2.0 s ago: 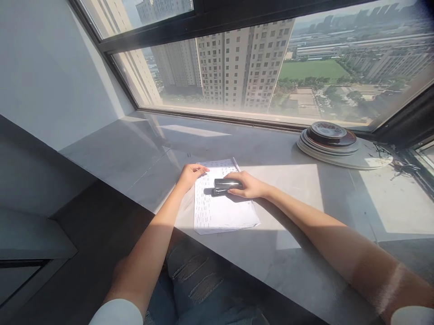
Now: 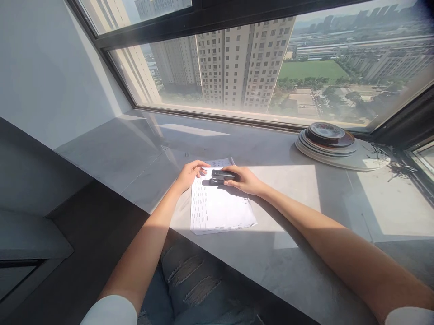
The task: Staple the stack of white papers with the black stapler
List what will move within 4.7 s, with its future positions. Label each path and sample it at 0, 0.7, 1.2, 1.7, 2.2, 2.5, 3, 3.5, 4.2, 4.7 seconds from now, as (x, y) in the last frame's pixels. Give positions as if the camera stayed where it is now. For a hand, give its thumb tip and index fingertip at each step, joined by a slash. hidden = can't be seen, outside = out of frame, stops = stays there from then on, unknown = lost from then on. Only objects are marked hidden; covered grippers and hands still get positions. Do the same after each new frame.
black stapler with orange end: (226, 177) (226, 176) (226, 177) (223, 177) (226, 169) (226, 170) (225, 171) (225, 171) (225, 170) (237, 162)
left hand: (203, 166)/(208, 167) (207, 169)/(207, 166) (202, 163)/(204, 164) (201, 164)/(203, 165) (207, 170)/(208, 169) (211, 172)/(207, 173) (207, 170)/(208, 173) (207, 170)/(208, 173) (208, 170)/(208, 177) (198, 159)/(200, 162)
right hand: (224, 182)/(220, 173) (231, 165)/(227, 167) (234, 167)/(228, 168) (227, 176)/(224, 173) (231, 175)/(222, 169) (231, 180)/(219, 177) (232, 179)/(217, 178) (231, 179)/(218, 178) (231, 182)/(215, 181) (235, 167)/(235, 160)

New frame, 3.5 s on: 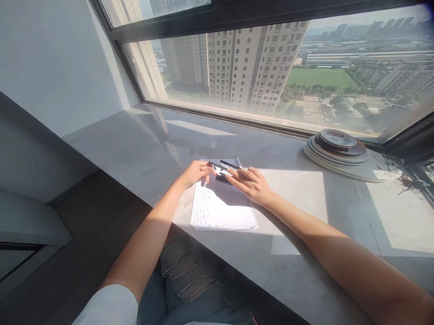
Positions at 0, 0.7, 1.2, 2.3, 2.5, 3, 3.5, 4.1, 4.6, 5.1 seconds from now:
black stapler with orange end: (231, 171) (231, 170) (244, 163) (226, 187) stops
left hand: (215, 168)/(215, 171) (215, 168)/(214, 175) (206, 157)/(207, 160) (220, 177)/(218, 183) (212, 164)/(213, 164) (189, 154)/(190, 155) (189, 158)/(186, 154) (187, 154)/(188, 151) (190, 156)/(193, 149) (194, 157)/(197, 154)
right hand: (238, 180)/(225, 177) (237, 182)/(222, 180) (243, 167)/(243, 160) (228, 191)/(217, 178) (235, 177)/(227, 165) (262, 161)/(260, 152) stops

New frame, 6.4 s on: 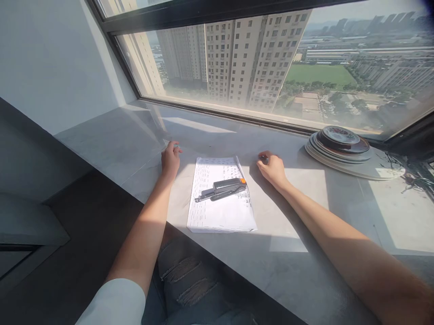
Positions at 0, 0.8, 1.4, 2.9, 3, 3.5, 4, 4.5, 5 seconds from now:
silver strip of staples: (177, 147) (185, 154) (185, 154) (186, 153) (186, 153) (185, 153) (177, 148) (192, 149) (198, 154)
left hand: (176, 148)/(181, 144) (186, 155)/(190, 155) (186, 156)/(189, 156) (183, 155)/(189, 152) (183, 155)/(189, 153) (183, 155)/(188, 155) (178, 149)/(182, 149) (193, 149)/(195, 149) (204, 158)/(206, 157)
right hand: (260, 162)/(257, 156) (260, 163)/(255, 160) (260, 163)/(255, 161) (259, 164)/(255, 161) (259, 164)/(255, 161) (259, 164)/(255, 161) (259, 164)/(255, 161) (259, 160)/(257, 159) (231, 192)/(226, 183)

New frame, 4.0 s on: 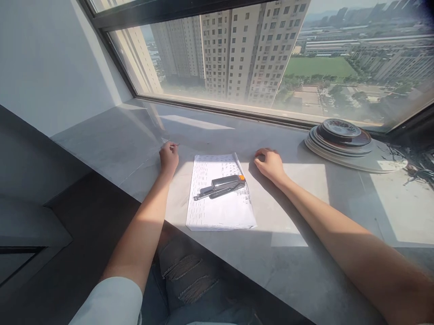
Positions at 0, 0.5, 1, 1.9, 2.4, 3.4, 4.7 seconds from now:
black stapler with orange end: (227, 184) (227, 184) (227, 184) (234, 165) stops
silver strip of staples: (175, 146) (190, 147) (196, 152) (210, 162) (210, 163) (213, 166) hidden
left hand: (176, 147)/(180, 147) (190, 146)/(193, 147) (202, 156)/(204, 155) (214, 164)/(214, 163) (215, 167)/(216, 165) (213, 167)/(211, 167) (206, 161)/(207, 163)
right hand: (259, 160)/(255, 157) (258, 156)/(256, 155) (230, 189)/(225, 180) (234, 170)/(235, 164) stops

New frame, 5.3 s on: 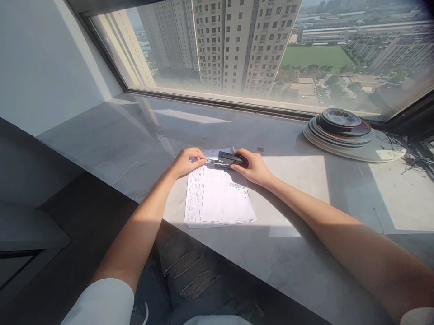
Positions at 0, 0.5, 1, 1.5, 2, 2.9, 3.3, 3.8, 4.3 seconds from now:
black stapler with orange end: (232, 160) (232, 160) (229, 162) (240, 170) (241, 192) stops
stack of white papers: (219, 190) (219, 190) (219, 190) (227, 201) (247, 207) (247, 207) (239, 207) (198, 209) (200, 209)
left hand: (208, 161)/(207, 162) (208, 169)/(218, 168) (208, 162)/(206, 163) (156, 150)/(161, 150) (163, 148)/(161, 146) (135, 151)/(140, 144) (136, 152)/(141, 147) (125, 163)/(123, 153) (133, 154)/(141, 149)
right hand: (232, 166)/(233, 159) (231, 166)/(232, 159) (230, 168)/(230, 160) (240, 175)/(245, 171) (280, 157)/(277, 157) (256, 166)/(249, 155) (247, 166)/(239, 157) (198, 167)/(187, 162) (194, 169)/(182, 162)

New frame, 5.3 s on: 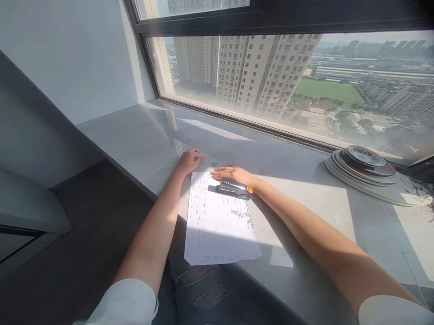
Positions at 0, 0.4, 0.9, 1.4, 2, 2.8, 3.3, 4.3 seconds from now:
stack of white papers: (219, 218) (243, 235) (248, 238) stops
left hand: (196, 157)/(205, 157) (188, 173)/(197, 171) (191, 173)/(196, 171) (204, 165)/(205, 159) (203, 170)/(203, 162) (172, 202)/(174, 196) (151, 245)/(151, 240) (150, 238)/(149, 247)
right hand: (221, 183)/(210, 179) (247, 198)/(235, 189) (255, 197)/(244, 192) (256, 196)/(244, 191) (256, 196)/(244, 191) (256, 196)/(244, 192) (257, 202)/(246, 191) (257, 200)/(245, 192)

